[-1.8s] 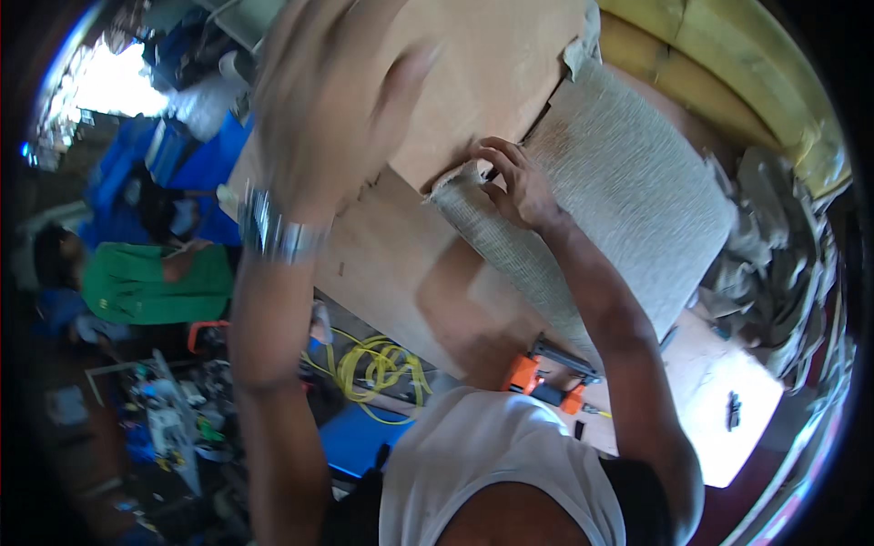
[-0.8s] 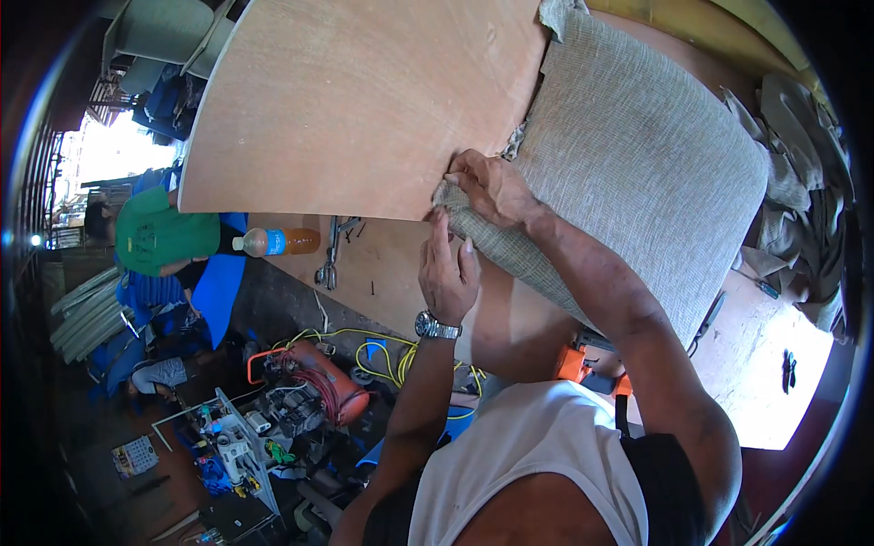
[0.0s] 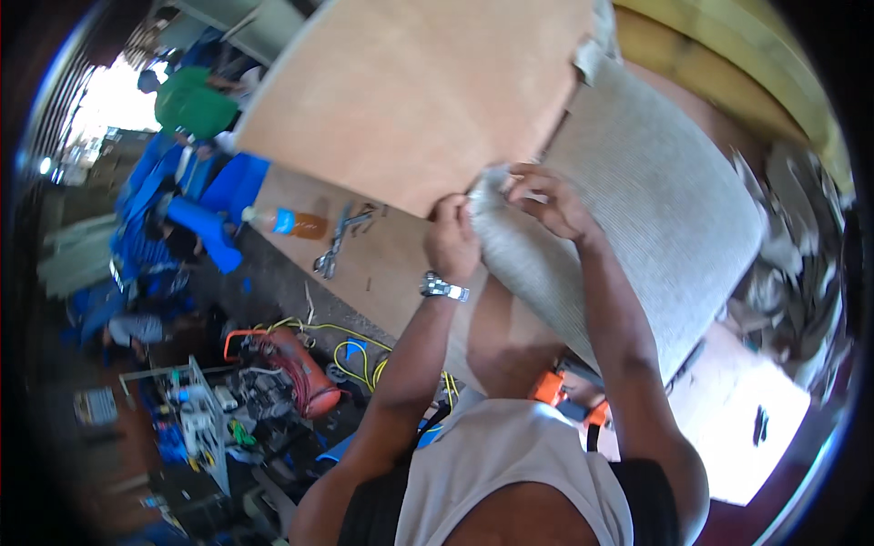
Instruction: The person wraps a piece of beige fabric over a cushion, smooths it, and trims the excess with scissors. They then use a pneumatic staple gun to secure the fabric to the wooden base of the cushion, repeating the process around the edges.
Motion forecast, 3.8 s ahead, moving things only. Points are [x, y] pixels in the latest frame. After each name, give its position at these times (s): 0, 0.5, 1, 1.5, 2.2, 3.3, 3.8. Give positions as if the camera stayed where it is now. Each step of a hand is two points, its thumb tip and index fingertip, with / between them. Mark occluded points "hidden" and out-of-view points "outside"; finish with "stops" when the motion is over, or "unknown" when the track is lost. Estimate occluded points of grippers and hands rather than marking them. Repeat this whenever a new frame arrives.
left hand: [466, 204]/[463, 200] [459, 206]/[454, 199] [459, 224]/[455, 211] [477, 201]/[466, 199] [474, 197]/[463, 200] [451, 222]/[421, 212] [473, 210]/[450, 199]
right hand: [517, 207]/[515, 197] [491, 208]/[476, 193] [478, 184]/[484, 188] [486, 193]/[483, 193] stops

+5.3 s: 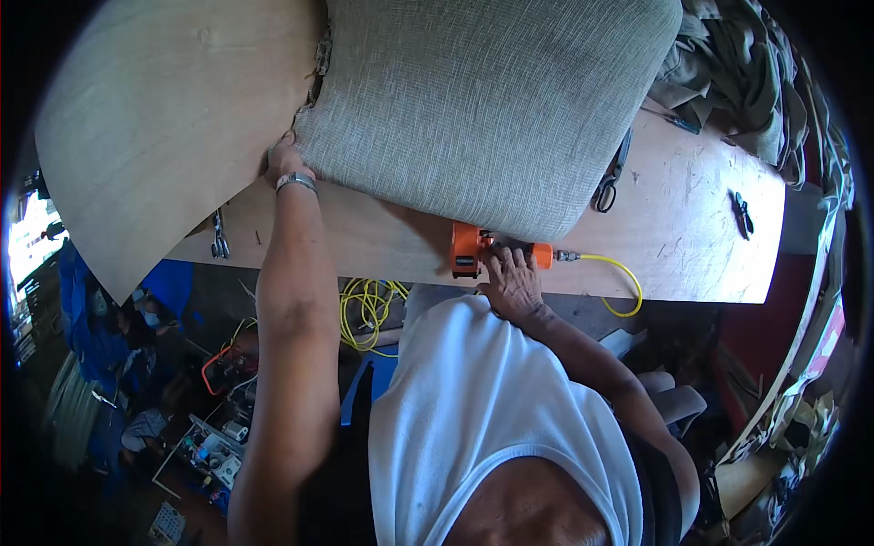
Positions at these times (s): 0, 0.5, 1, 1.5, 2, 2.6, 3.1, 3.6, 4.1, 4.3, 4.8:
orange pneumatic staple gun: [492, 251] [502, 241] [449, 284] [319, 146] [338, 136] [326, 139] [322, 136] [334, 122] [317, 136] [326, 144] [318, 159]
beige cushion fabric: [485, 102] [486, 67] [488, 50] [505, 23] [524, 26] [516, 11] [171, 197] stops
left hand: [290, 131]/[291, 141] [310, 130]/[318, 154] [325, 124]/[328, 141] [329, 126]/[324, 119] [348, 134]/[352, 130] [339, 133]/[340, 126] [141, 309]/[124, 300] [113, 248]/[100, 254] [126, 265]/[115, 270] stops
right hand: [485, 286]/[486, 253] [513, 259]/[517, 235] [463, 298]/[471, 280] [300, 115]/[330, 127] [327, 110]/[343, 129] [314, 111]/[327, 125] [311, 108]/[324, 122] [328, 74]/[337, 100] [308, 89]/[313, 111] [312, 94]/[324, 116] [305, 122]/[324, 142]

